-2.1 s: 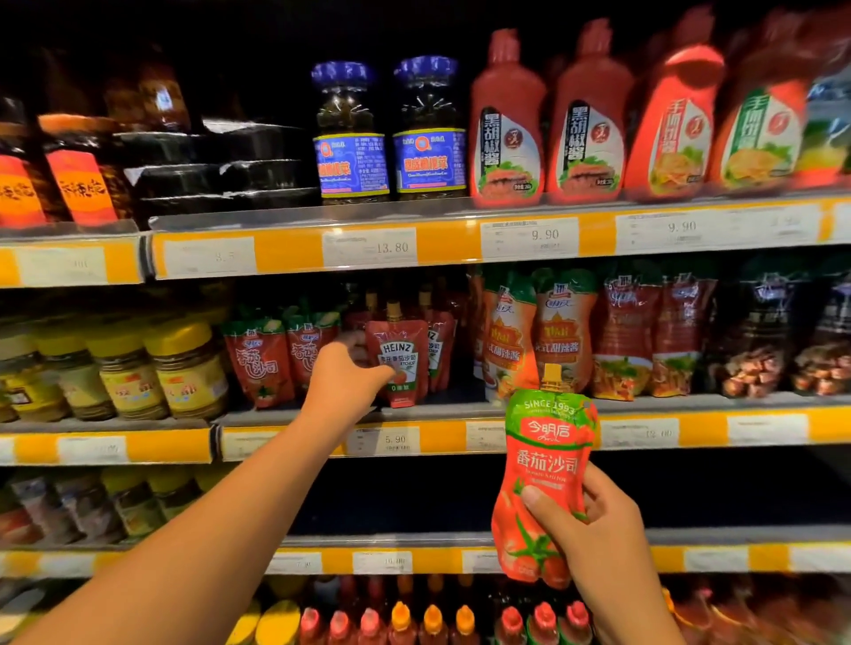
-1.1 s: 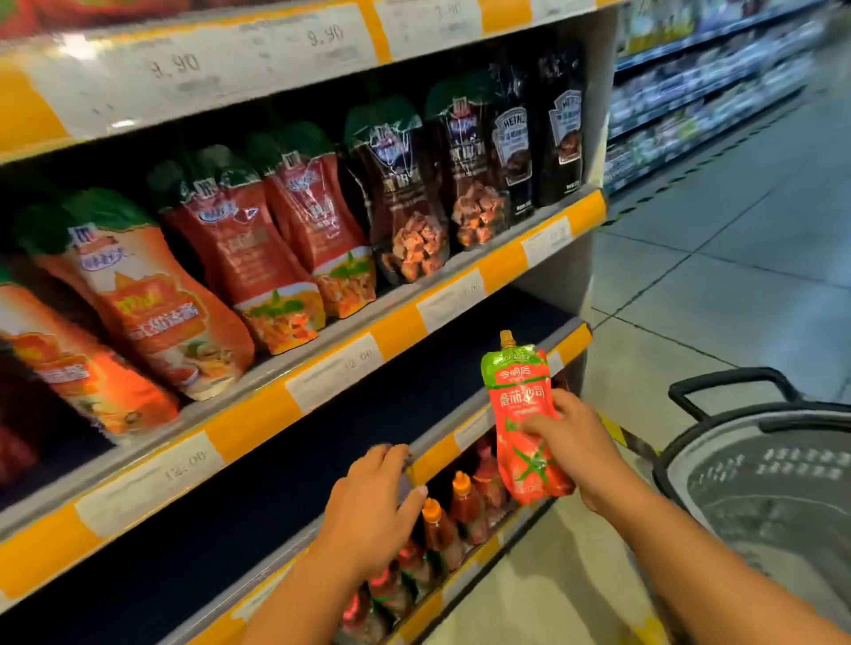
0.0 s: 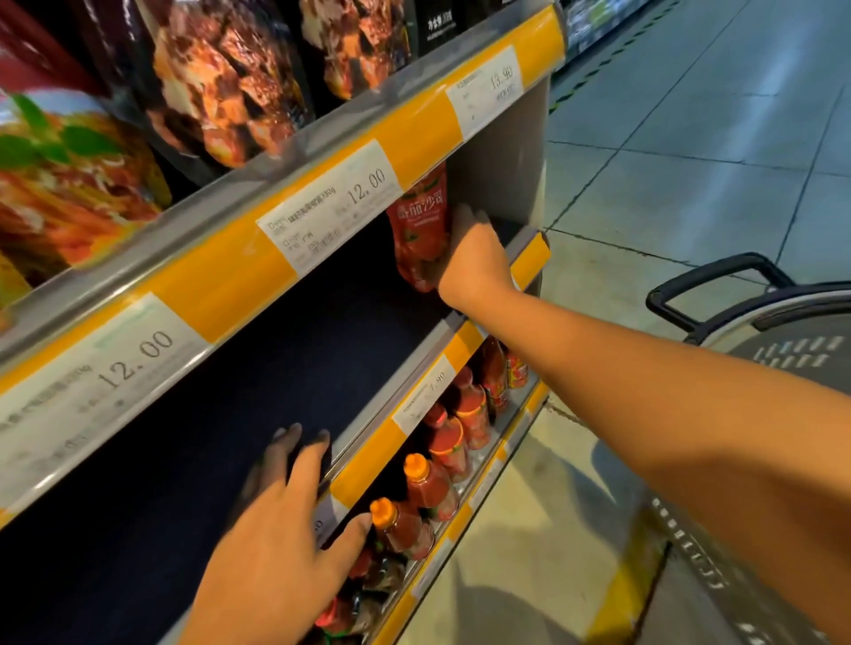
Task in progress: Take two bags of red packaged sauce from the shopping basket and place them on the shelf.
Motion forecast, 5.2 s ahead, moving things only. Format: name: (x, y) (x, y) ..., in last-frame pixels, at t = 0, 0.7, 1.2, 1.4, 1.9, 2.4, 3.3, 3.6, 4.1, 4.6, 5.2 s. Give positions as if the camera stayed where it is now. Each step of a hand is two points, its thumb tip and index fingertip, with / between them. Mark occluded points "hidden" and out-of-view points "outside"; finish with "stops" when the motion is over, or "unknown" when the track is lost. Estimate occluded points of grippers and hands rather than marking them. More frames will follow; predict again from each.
red ketchup pouch with light green top: (422, 223) (390, 229) (371, 232) hidden hidden hidden hidden hidden hidden hidden hidden

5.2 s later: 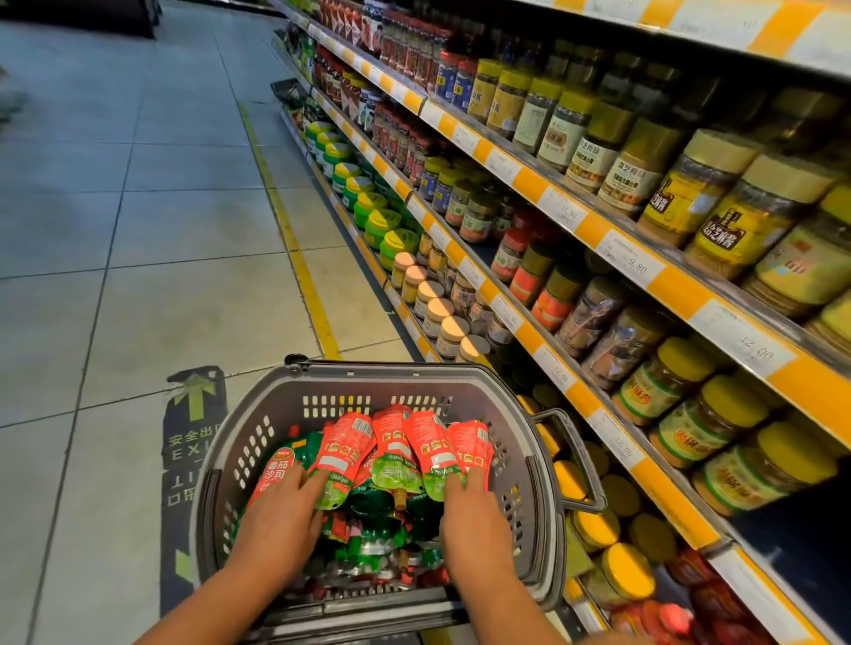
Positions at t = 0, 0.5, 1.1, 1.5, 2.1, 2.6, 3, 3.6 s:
red ketchup pouch with light green top: (469, 450) (471, 445) (450, 449) (468, 459) (476, 481) (504, 495) (683, 571) outside
red ketchup pouch with light green top: (342, 456) (343, 448) (339, 431) (359, 424) (355, 419) (407, 429) (570, 505) outside
left hand: (318, 518)/(325, 473) (319, 465)/(320, 466) (333, 426)/(318, 404) (366, 407)/(362, 398) (353, 403)/(343, 387) (406, 395)/(404, 381) (590, 446)/(576, 437) outside
right hand: (463, 510)/(452, 481) (463, 506)/(450, 502) (481, 447)/(480, 441) (502, 433)/(506, 420) (502, 460)/(521, 455) (559, 466)/(570, 491) (838, 588)/(834, 604) unknown

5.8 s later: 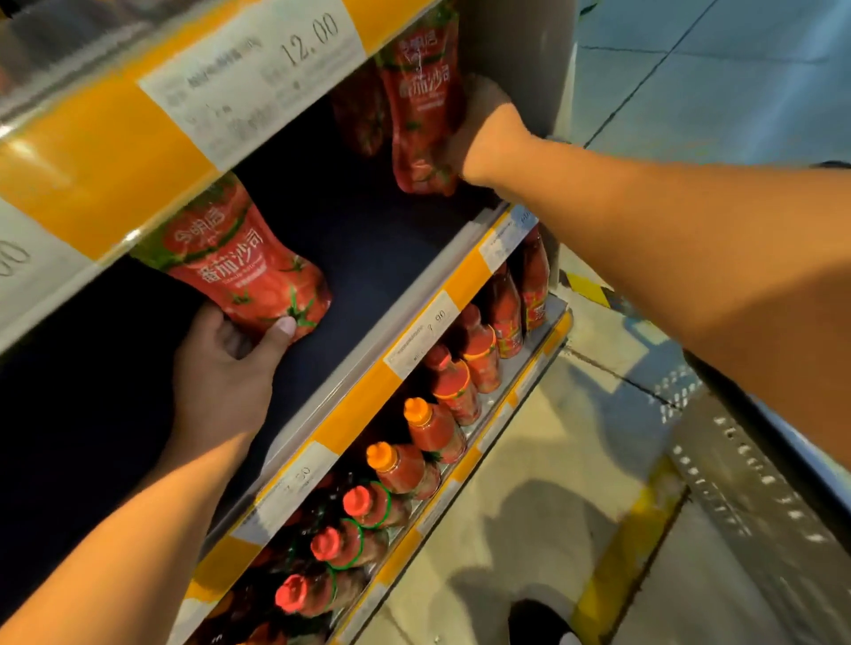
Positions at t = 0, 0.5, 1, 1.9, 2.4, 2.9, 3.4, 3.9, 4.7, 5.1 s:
red ketchup pouch with light green top: hidden hidden (389, 106) (361, 130) (361, 130) (361, 130) (361, 130) hidden hidden hidden
red ketchup pouch with light green top: (239, 259) (234, 259) (240, 261) (411, 140) (428, 110) (430, 110) (411, 127) (411, 127) hidden hidden
left hand: (288, 327)/(269, 300) (293, 326)/(272, 298) (296, 327)/(274, 301) (325, 341)/(307, 309) (322, 333)/(301, 300) (314, 331)/(296, 299) (309, 342)/(286, 304) outside unknown

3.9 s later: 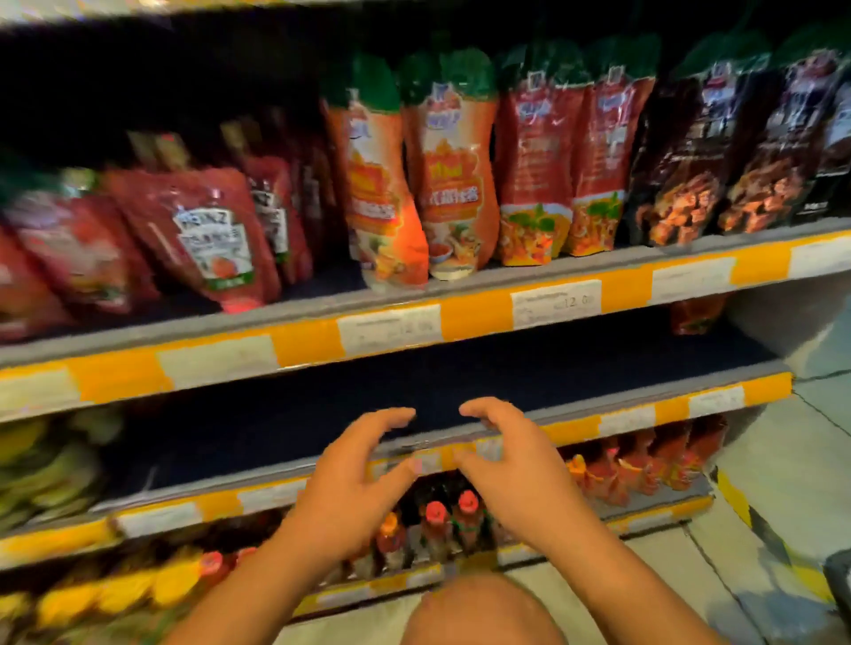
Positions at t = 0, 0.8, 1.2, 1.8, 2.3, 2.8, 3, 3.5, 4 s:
left hand: (415, 458)/(415, 412) outside unknown
right hand: (460, 448)/(458, 404) outside outside outside outside outside outside outside outside

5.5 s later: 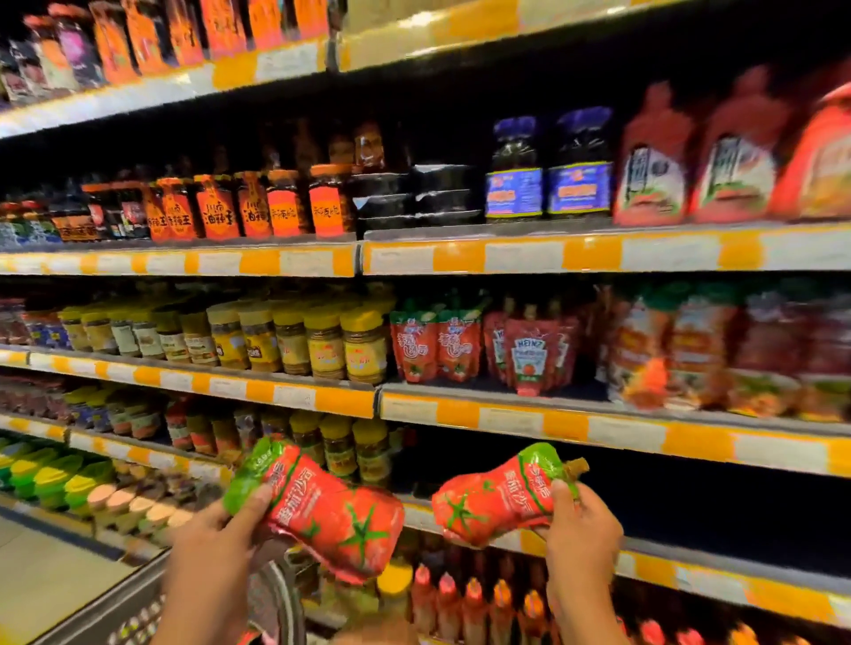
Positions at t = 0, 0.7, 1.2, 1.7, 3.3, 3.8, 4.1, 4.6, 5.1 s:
red ketchup pouch with light green top: (501, 497) (835, 552) outside outside hidden outside stops
red ketchup pouch with light green top: (323, 512) (617, 527) (730, 512) (784, 498) (819, 496) (820, 495) (837, 495) outside outside
left hand: (281, 517)/(279, 503) (592, 494)/(594, 503) (691, 491)/(693, 489) (761, 481)/(756, 480) (825, 534)/(818, 510) (824, 536)/(822, 516) (841, 550)/(832, 527) stops
right hand: (556, 485)/(542, 490) outside outside outside unknown

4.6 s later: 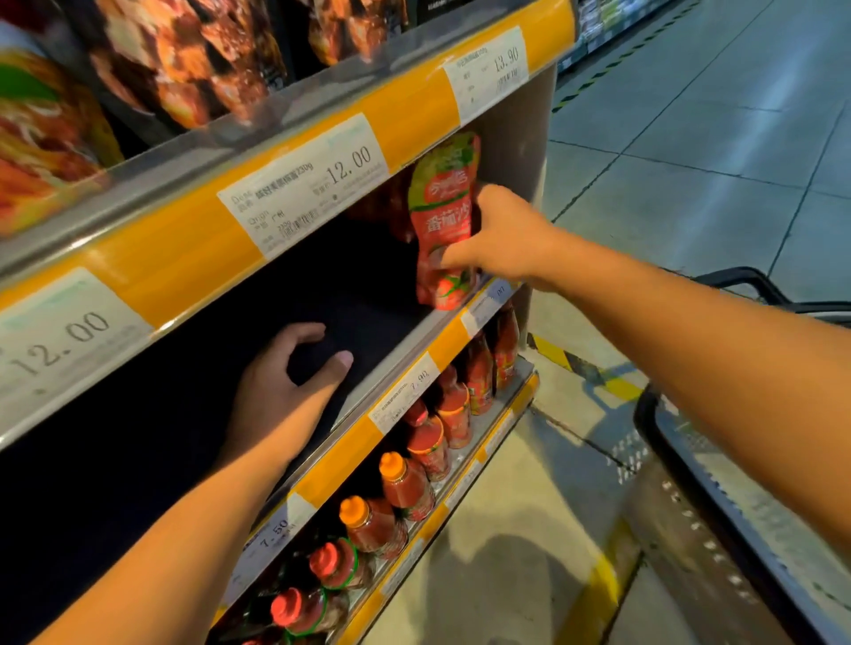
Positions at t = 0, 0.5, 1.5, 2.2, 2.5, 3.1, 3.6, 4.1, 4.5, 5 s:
red ketchup pouch with light green top: (445, 222) (490, 180) (482, 200) (482, 200) (482, 200) hidden hidden hidden hidden hidden
left hand: (343, 355)/(326, 327) (342, 354)/(325, 331) (337, 353)/(327, 328) outside unknown
right hand: (437, 262)/(451, 238) (498, 206)/(508, 174) (501, 233)/(513, 190) outside/(125, 635) unknown

